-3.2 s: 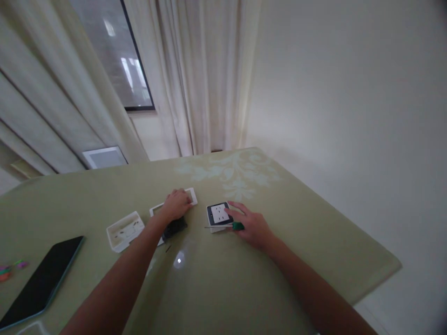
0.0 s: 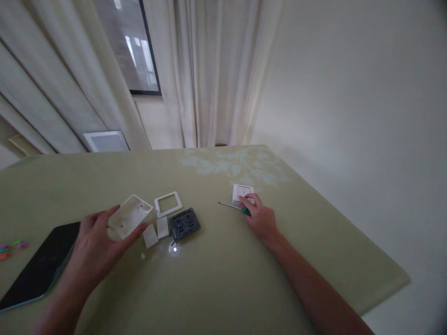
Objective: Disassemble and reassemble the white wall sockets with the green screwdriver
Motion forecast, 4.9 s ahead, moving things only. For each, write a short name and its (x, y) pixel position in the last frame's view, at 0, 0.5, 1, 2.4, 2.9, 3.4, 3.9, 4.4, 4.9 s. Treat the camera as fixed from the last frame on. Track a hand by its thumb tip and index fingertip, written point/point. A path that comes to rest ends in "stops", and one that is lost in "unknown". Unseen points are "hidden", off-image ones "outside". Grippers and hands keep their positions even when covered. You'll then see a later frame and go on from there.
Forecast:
green screwdriver: (241, 208) (243, 208) (225, 208) (224, 208) (222, 212) (222, 234) (223, 232) stops
white open mounting box: (130, 217) (213, 268) (207, 268) (211, 272) stops
dark gray switch module: (184, 224) (184, 224) (185, 225) (211, 270) stops
small metal screw: (172, 243) (172, 243) (172, 243) (172, 243) (172, 243) (172, 243) (172, 243) (174, 243) (184, 248)
left hand: (141, 223)/(122, 206) (205, 290)/(214, 244) (189, 234)/(187, 211) (204, 288)/(215, 250) (178, 241)/(177, 242) (193, 292)/(200, 249) (195, 295)/(203, 250) (176, 246)/(172, 242) (184, 248)/(190, 241)
right hand: (246, 210)/(238, 197) (241, 206)/(236, 198) (216, 212)/(221, 221) (216, 212)/(222, 221) (213, 218)/(220, 225) (221, 265)/(217, 246) (223, 265)/(217, 247) (220, 252)/(216, 243) (220, 251)/(215, 243)

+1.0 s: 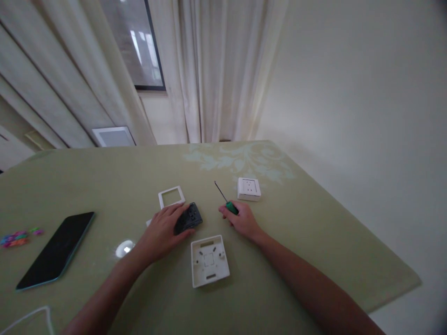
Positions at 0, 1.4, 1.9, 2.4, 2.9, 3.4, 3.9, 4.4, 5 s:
green screwdriver: (228, 203) (227, 203) (225, 207) (224, 229) (225, 226) stops
dark gray switch module: (188, 219) (213, 263) stops
small metal screw: (177, 235) (177, 235) (177, 235) (177, 235) (177, 235) (178, 236) (187, 240) (199, 257) (200, 263)
left hand: (191, 227)/(190, 205) (205, 280)/(217, 244) (181, 234)/(180, 235) (195, 283)/(202, 242) (197, 286)/(205, 244) (179, 239)/(176, 234) (186, 240)/(192, 234) (197, 256)/(202, 258) (199, 263)/(200, 264)
right hand: (219, 207)/(223, 216) (219, 207)/(224, 216) (215, 213)/(222, 220) (222, 259)/(219, 240) (224, 258)/(219, 241) (222, 246)/(218, 237) stops

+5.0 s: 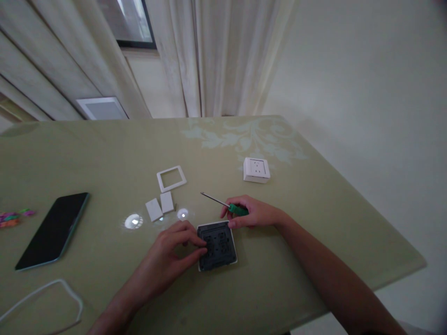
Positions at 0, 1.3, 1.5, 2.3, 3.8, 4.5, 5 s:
left hand: (203, 246)/(205, 247) (202, 269)/(207, 230) (203, 267)/(208, 226) (202, 269)/(206, 226) (203, 264)/(207, 222) (203, 265)/(209, 226) (202, 267)/(210, 229)
right hand: (227, 229)/(222, 219) (227, 229)/(222, 219) (227, 229)/(221, 219) (227, 232)/(221, 220) (227, 229)/(221, 220) (227, 229)/(222, 219) (227, 220)/(221, 219)

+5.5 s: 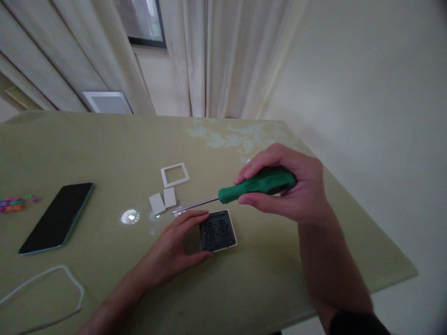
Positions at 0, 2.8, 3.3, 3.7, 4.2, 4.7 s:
green screwdriver: (234, 193) (205, 234) (201, 223) (206, 220) stops
right hand: (238, 199)/(247, 182) (190, 252)/(185, 211) (203, 233)/(181, 205) (207, 230)/(182, 201) (201, 232)/(194, 197) (200, 232)/(193, 205)

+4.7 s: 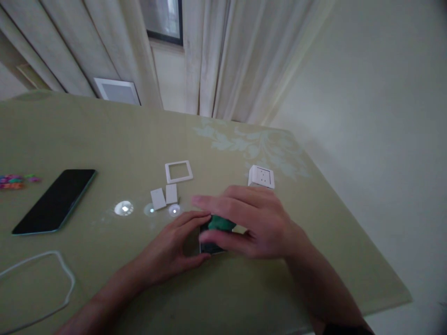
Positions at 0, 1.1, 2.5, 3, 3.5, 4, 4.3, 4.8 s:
green screwdriver: (219, 223) (215, 222) (219, 231) (222, 210) (287, 204) (252, 189) (259, 188) (248, 191)
white open mounting box: (214, 235) hidden (215, 235) (217, 234) (216, 237) (223, 234) (220, 237) (220, 237)
dark gray switch module: (212, 239) hidden (214, 239) (217, 237) (218, 238) (226, 235) stops
right hand: (209, 235)/(204, 206) (209, 235)/(201, 213) (230, 238)/(198, 213) (212, 225)/(219, 205) (280, 185)/(276, 173) (240, 184)/(248, 177) (247, 184)/(257, 177) (238, 189)/(247, 185)

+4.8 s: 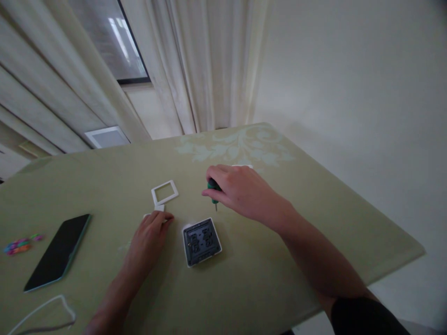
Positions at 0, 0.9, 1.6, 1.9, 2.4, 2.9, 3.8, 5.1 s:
green screwdriver: (214, 192) (213, 191) (212, 191) (213, 190) (203, 198) (201, 198) (196, 205) (196, 221)
white open mounting box: (202, 242) (202, 242) (202, 242) (204, 243) (189, 238) stops
dark gray switch module: (201, 241) (201, 241) (201, 241) (204, 242) (188, 238) stops
left hand: (172, 219)/(174, 221) (210, 232)/(212, 235) (212, 232)/(210, 238) (210, 254)/(212, 238) (192, 248)/(196, 228) stops
right hand: (204, 193)/(213, 186) (203, 193)/(211, 185) (203, 196)/(210, 191) (205, 192)/(213, 188) (192, 200)/(200, 197) (192, 200)/(199, 197) (184, 213)/(189, 209) (198, 223)/(187, 228)

